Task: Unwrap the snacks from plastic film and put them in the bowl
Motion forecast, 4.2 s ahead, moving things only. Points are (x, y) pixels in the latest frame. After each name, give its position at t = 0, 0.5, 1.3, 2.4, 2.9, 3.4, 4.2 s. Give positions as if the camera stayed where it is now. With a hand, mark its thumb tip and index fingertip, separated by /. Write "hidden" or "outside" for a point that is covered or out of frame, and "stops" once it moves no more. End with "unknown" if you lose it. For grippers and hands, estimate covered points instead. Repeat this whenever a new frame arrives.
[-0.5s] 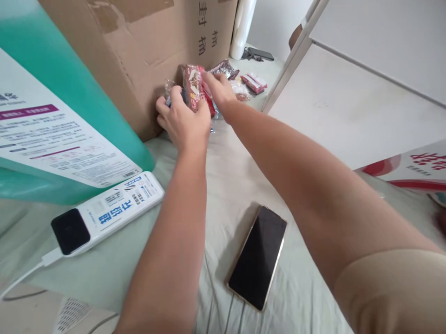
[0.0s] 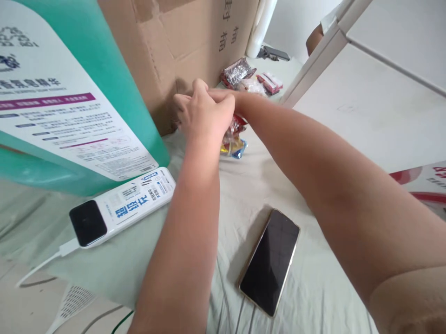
bunch of colorful wrapped snacks with red packet: (231, 135) (240, 165) stops
brown and silver foil snack packet: (238, 72) (238, 72) hidden (226, 101) hidden hidden (409, 176)
pinkish snack in clear wrap: (252, 86) hidden hidden (256, 120) (262, 120) (267, 120) (267, 120)
small bowl holding plastic film: hidden hidden hidden (367, 207) (367, 207) (367, 207) (405, 227)
white utility knife: (355, 264) (355, 264) (355, 264) (355, 264) (355, 264) (355, 264) (413, 285)
left hand: (223, 104)/(211, 95) (234, 92)/(229, 101) (242, 116)/(240, 121) (236, 110)/(232, 115) (242, 86)/(235, 93) (360, 86)/(333, 90) (408, 260)/(393, 223)

